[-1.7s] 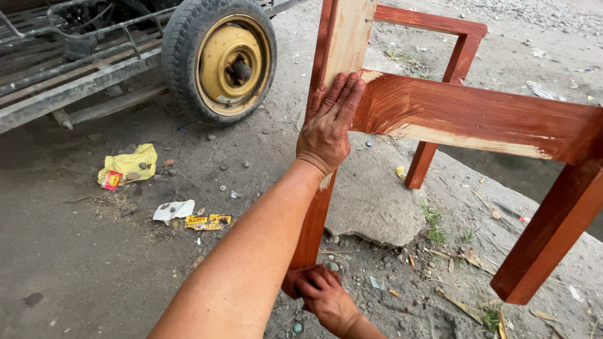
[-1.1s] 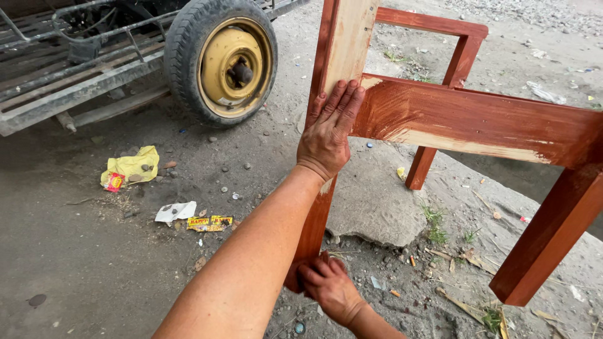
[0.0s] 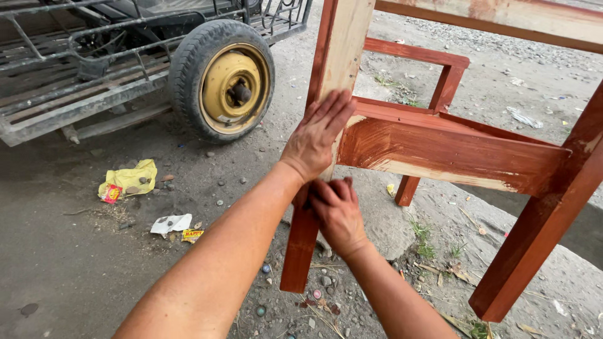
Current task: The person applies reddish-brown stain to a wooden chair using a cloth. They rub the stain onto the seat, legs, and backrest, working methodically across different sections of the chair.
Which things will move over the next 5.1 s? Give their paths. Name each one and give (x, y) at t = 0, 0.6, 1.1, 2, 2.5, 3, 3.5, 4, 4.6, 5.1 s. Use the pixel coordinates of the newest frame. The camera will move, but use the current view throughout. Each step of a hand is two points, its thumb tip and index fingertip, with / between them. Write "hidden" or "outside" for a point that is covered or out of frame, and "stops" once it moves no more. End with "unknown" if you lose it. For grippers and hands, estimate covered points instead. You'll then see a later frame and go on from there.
reddish-brown stain-soaked cloth: (311, 195) (312, 220) (364, 152) (350, 172) (349, 174) (359, 161) (341, 189) (362, 169) (355, 192) (411, 157)
left hand: (325, 132)/(352, 100) (373, 109)/(370, 64) (381, 111)/(372, 67) (379, 114)/(371, 69) (374, 109)/(371, 67) (374, 111)/(372, 71) (375, 113)/(374, 73) (372, 111)/(371, 72) stops
right hand: (314, 212)/(309, 200) (307, 233)/(300, 216) (358, 152)/(366, 135) (346, 161)/(359, 123) (362, 143)/(371, 120) (359, 126)/(365, 118) (344, 170)/(350, 161) (364, 151)/(371, 143) (355, 191)/(358, 180) (386, 176)/(415, 143)

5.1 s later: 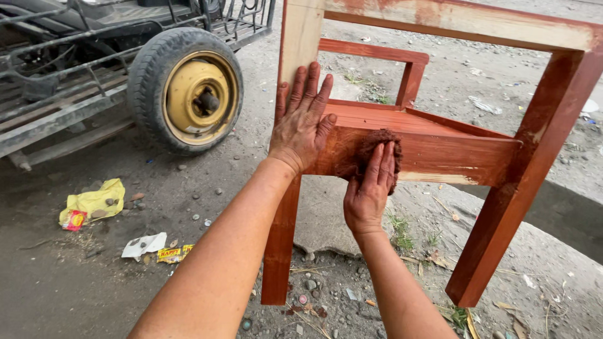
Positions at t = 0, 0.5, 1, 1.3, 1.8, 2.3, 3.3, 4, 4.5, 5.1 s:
reddish-brown stain-soaked cloth: (379, 155) (356, 160) (480, 181) (429, 170) (384, 150) (463, 153) (501, 158) (331, 159) (432, 162) (498, 181)
left hand: (334, 113)/(330, 73) (337, 123)/(331, 81) (324, 126)/(330, 89) (327, 129)/(329, 93) (321, 124)/(326, 93) (316, 118)/(316, 87) (309, 119)/(315, 85) (305, 116)/(315, 84) (302, 118)/(312, 83) (302, 122)/(310, 85)
right hand: (357, 176)/(381, 142) (348, 187)/(344, 161) (491, 179)/(500, 172) (412, 183)/(430, 162) (379, 176)/(376, 150) (446, 165)/(473, 146) (489, 183)/(501, 157) (327, 180)/(320, 158) (430, 183)/(431, 157) (485, 196)/(489, 181)

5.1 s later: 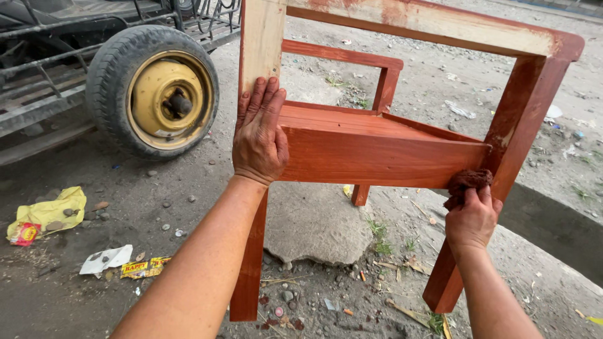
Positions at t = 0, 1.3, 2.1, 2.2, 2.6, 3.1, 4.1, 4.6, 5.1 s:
reddish-brown stain-soaked cloth: (468, 185) (443, 248) (459, 235) (470, 211) (499, 145) (513, 115) (509, 103) (509, 102) (491, 139)
left hand: (273, 127)/(280, 88) (277, 133)/(283, 93) (275, 137)/(283, 96) (275, 138)/(282, 97) (275, 145)/(282, 105) (278, 157)/(285, 119) (278, 160)/(284, 124) (277, 163)/(284, 127) (280, 159)/(286, 122)
right hand: (456, 199)/(460, 184) (443, 283)/(438, 259) (463, 248)/(462, 243) (477, 231)/(470, 225) (500, 173)/(496, 157) (516, 140)/(514, 132) (504, 133)/(513, 112) (496, 124)/(506, 110) (492, 154)/(494, 149)

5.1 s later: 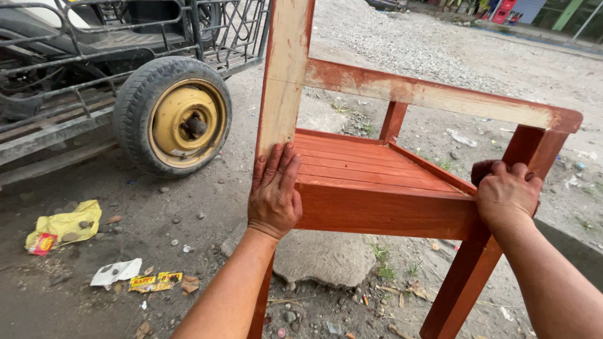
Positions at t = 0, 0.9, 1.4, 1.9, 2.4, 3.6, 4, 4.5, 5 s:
reddish-brown stain-soaked cloth: (490, 173) (510, 130) (394, 104) (405, 113) (519, 137) (536, 159) (553, 154) (403, 107) (314, 91)
left hand: (288, 186)/(295, 153) (296, 198)/(297, 162) (298, 194)/(283, 157) (298, 194)/(284, 157) (299, 195)/(284, 157) (292, 203)/(276, 166) (295, 207)/(281, 170) (296, 197)/(281, 160) (296, 197)/(283, 159)
right hand: (491, 187)/(493, 182) (516, 139)/(539, 112) (398, 116)/(404, 93) (418, 121)/(422, 103) (532, 127)/(531, 124) (555, 153)/(563, 154) (550, 154)/(564, 148) (395, 116)/(407, 106) (311, 109)/(315, 94)

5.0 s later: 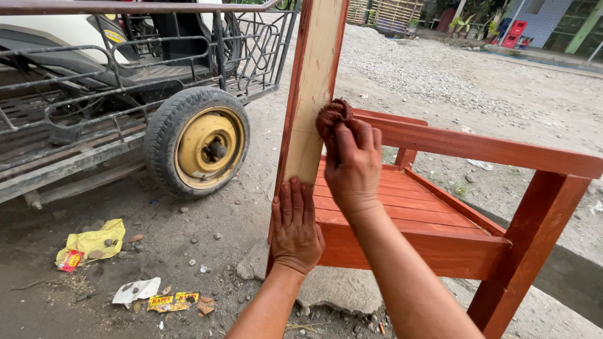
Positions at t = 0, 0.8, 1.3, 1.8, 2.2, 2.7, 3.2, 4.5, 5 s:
reddish-brown stain-soaked cloth: (334, 121) (381, 132) (330, 126) (492, 155) (573, 173) (560, 214) (522, 288) (550, 172) (411, 134)
right hand: (331, 137)/(336, 124) (375, 147)/(384, 132) (337, 143)/(339, 123) (486, 169)/(495, 158) (569, 174)/(578, 167) (563, 206)/(575, 194) (533, 273)/(541, 271) (563, 165)/(577, 158) (401, 143)/(419, 132)

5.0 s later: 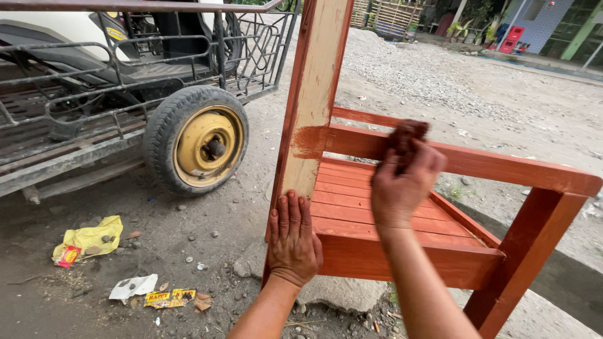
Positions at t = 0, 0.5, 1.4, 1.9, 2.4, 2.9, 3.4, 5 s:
reddish-brown stain-soaked cloth: (405, 143) (336, 156) (336, 264) (345, 297) (307, 216) outside outside outside
left hand: (313, 233)/(300, 198) (313, 258)/(302, 224) (330, 316)/(319, 282) (327, 336)/(319, 297) (321, 331)/(314, 293) (311, 324)/(307, 286) (294, 329)/(289, 278) (272, 305)/(254, 261)
right hand: (395, 152)/(413, 142) (326, 179)/(345, 152) (319, 278)/(348, 262) (329, 305)/(351, 296) (303, 219)/(311, 199) outside outside (298, 33)/(286, 4)

